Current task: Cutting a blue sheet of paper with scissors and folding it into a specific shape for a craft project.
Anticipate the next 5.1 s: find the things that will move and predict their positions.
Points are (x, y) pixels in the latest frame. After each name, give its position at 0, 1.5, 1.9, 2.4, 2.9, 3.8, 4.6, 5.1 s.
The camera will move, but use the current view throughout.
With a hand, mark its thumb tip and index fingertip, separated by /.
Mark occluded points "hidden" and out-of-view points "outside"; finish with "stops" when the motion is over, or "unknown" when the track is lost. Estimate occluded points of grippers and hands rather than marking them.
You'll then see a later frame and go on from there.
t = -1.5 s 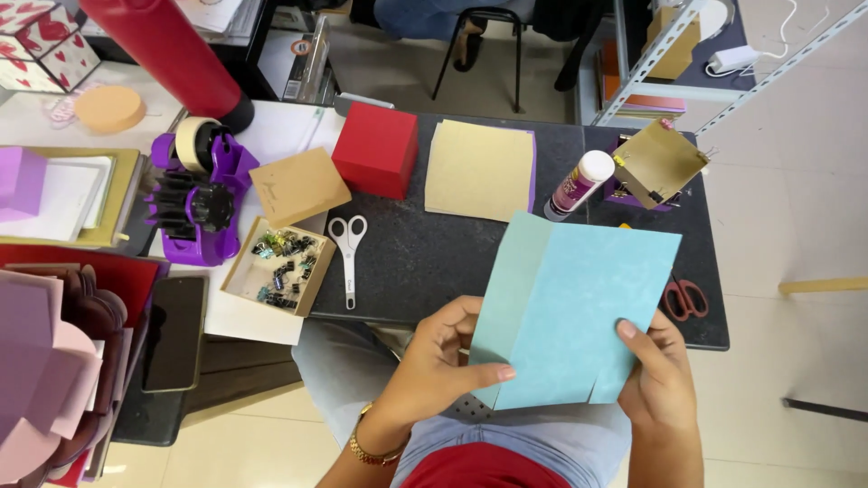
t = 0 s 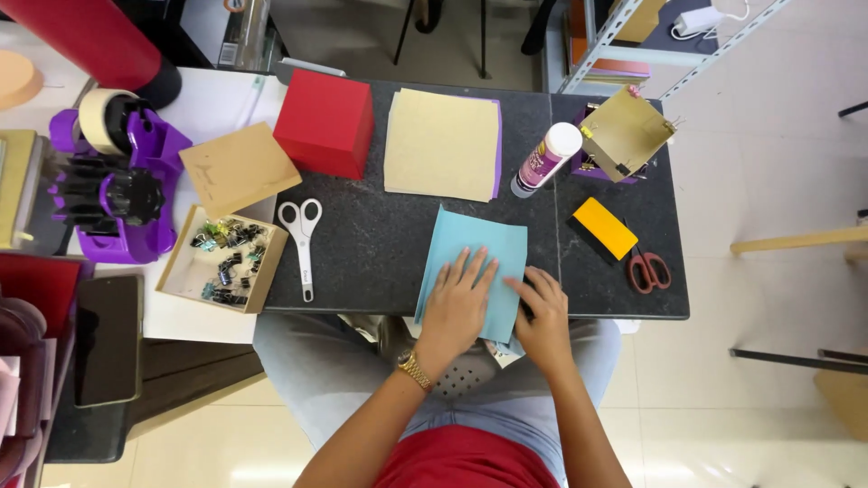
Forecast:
light blue paper sheet: (473, 275) (464, 273) (463, 274) (460, 268) stops
left hand: (483, 295)/(495, 262) (481, 294)/(500, 263) (486, 290)/(503, 259) (499, 287)/(502, 251) (501, 287)/(499, 249) stops
right hand: (518, 299)/(507, 281) (509, 328)/(506, 328) (489, 336)/(488, 335) (493, 331)/(489, 332) (497, 328)/(489, 331) (508, 278)/(503, 264) (505, 295)/(501, 281) (510, 320)/(506, 304)

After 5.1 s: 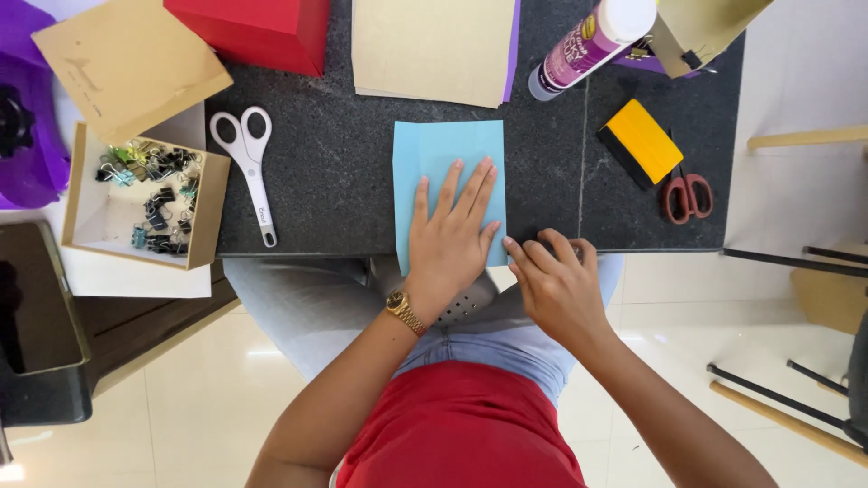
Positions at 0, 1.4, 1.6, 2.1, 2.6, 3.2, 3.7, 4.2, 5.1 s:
light blue paper sheet: (449, 195) (448, 218) (436, 223) (514, 235) (491, 226) (485, 220) (486, 215) (479, 201) (486, 208)
left hand: (502, 221)/(496, 169) (505, 247)/(494, 176) (475, 259)/(480, 185) (488, 289)/(504, 293) (516, 282)/(521, 218) (530, 258)/(522, 192) (525, 258)/(523, 183) (531, 249)/(520, 175) (520, 242)/(523, 174)
right hand: (511, 261)/(508, 240) (516, 294)/(519, 266) (531, 298)/(533, 277) (556, 264)/(562, 250) (539, 234)/(557, 212) (537, 226)/(548, 201) (537, 228)/(548, 201) (536, 231)/(534, 208) (555, 220)/(553, 187)

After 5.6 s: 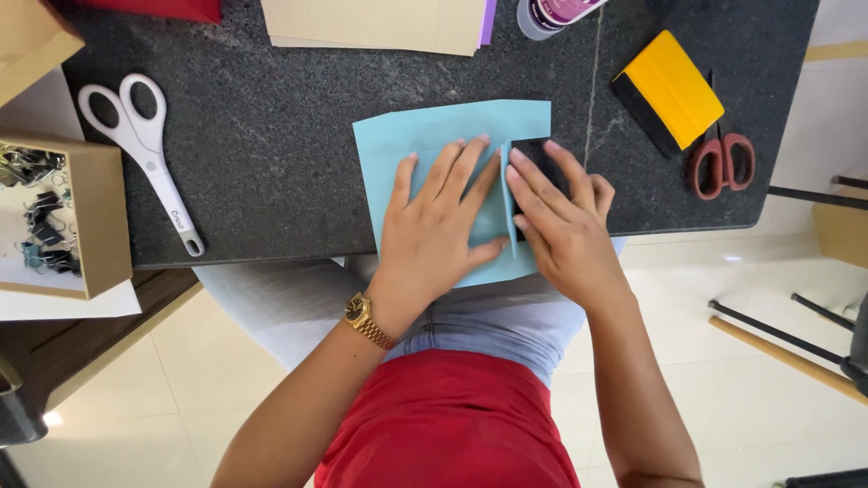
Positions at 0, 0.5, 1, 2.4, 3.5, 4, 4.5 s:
light blue paper sheet: (458, 195) (457, 198) (458, 199) (456, 206) (514, 349) (517, 361) (540, 355)
left hand: (502, 242)/(498, 159) (442, 200)/(465, 147) (492, 230)/(495, 158) (494, 233)/(502, 168) (556, 364)/(540, 353) (561, 391)/(551, 403) (555, 397)/(555, 423)
right hand: (514, 214)/(505, 171) (485, 220)/(481, 171) (511, 213)/(501, 165) (547, 255)/(514, 230) (544, 343)/(548, 344) (561, 373)/(566, 383) (583, 393)/(576, 413)

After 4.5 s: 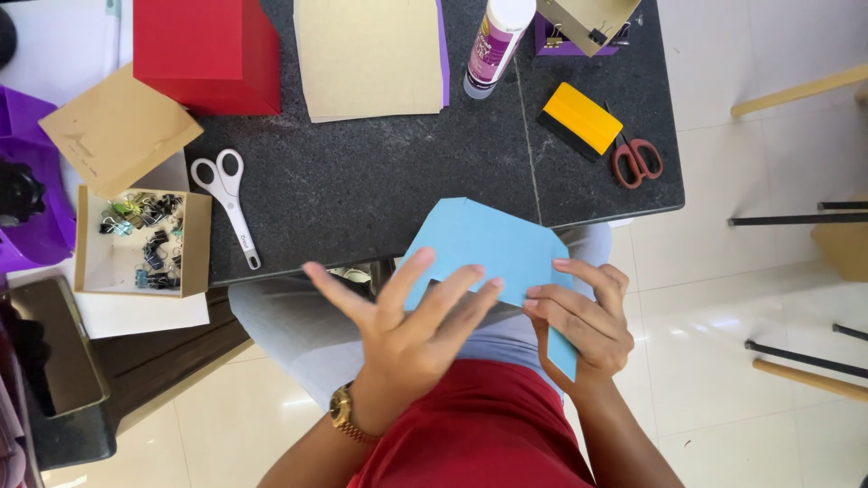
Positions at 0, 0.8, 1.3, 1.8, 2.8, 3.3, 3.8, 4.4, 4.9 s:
light blue paper sheet: (488, 258) (516, 270) (527, 264) (569, 241) (509, 289) (520, 284) (514, 287) (528, 235) (436, 199)
left hand: (499, 277)/(499, 287) (494, 337)/(476, 370) (477, 291)/(480, 282) (477, 398)/(422, 396) (444, 328)/(449, 290) (424, 313)/(447, 272) (430, 319)/(460, 269) (336, 318)/(239, 217) (439, 232)/(463, 202)
right hand: (532, 294)/(528, 307) (544, 354)/(529, 355) (551, 356)/(515, 343) (591, 358)/(557, 343) (576, 299)/(577, 276) (589, 296)/(592, 276) (581, 301)/(582, 279) (572, 299)/(591, 294) (500, 206)/(479, 208)

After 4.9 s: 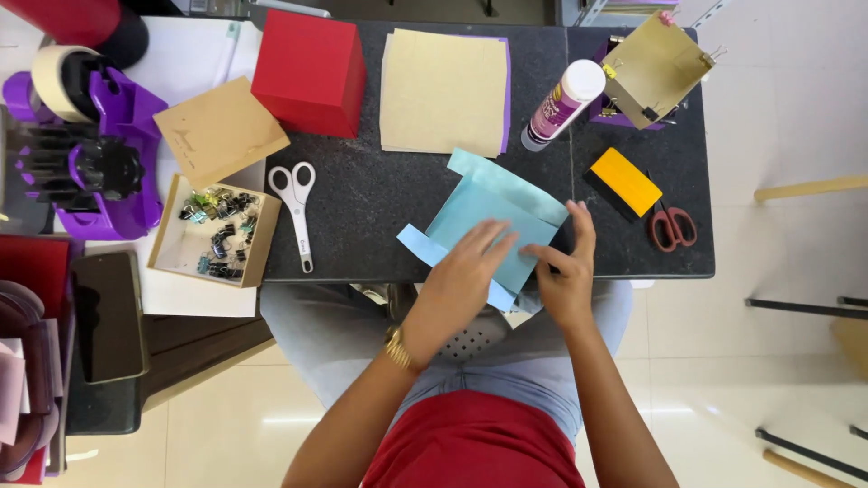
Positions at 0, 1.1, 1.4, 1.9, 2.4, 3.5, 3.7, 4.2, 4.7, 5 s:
light blue paper sheet: (488, 233) (486, 235) (485, 235) (484, 234) (486, 232) (483, 234) (483, 234) (492, 294) stops
left hand: (488, 262)/(516, 239) (517, 263)/(522, 221) (502, 259)/(516, 220) (505, 272)/(519, 221) (501, 263)/(515, 200) (502, 253)/(516, 215) (515, 258)/(514, 217) (524, 322)/(537, 277) stops
right hand: (543, 249)/(525, 247) (525, 267)/(524, 232) (513, 268)/(514, 231) (521, 264)/(517, 233) (511, 263)/(507, 233) (507, 255)/(516, 222) (529, 251)/(531, 222) (541, 294)/(537, 290) (533, 288)/(532, 293) (535, 286)/(532, 294)

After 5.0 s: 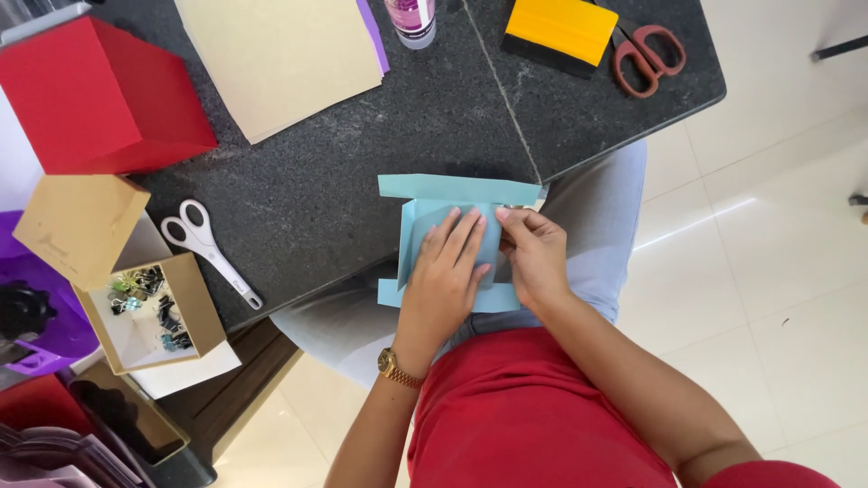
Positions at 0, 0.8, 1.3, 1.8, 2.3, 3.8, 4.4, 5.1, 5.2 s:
light blue paper sheet: (454, 245) (453, 243) (451, 237) (445, 234) (438, 223) (440, 221) (389, 189) stops
left hand: (490, 264)/(485, 219) (487, 260)/(485, 215) (478, 253)/(478, 208) (473, 248)/(474, 204) (466, 236)/(467, 189) (467, 236)/(467, 188) (431, 197)/(418, 148) stops
right hand: (499, 210)/(499, 221) (498, 209)/(499, 220) (482, 232)/(480, 237) (476, 226)/(478, 234) (480, 239)/(476, 240) (480, 256)/(478, 256) (450, 210)/(445, 199) (446, 184)/(441, 176) (441, 175)/(438, 169)

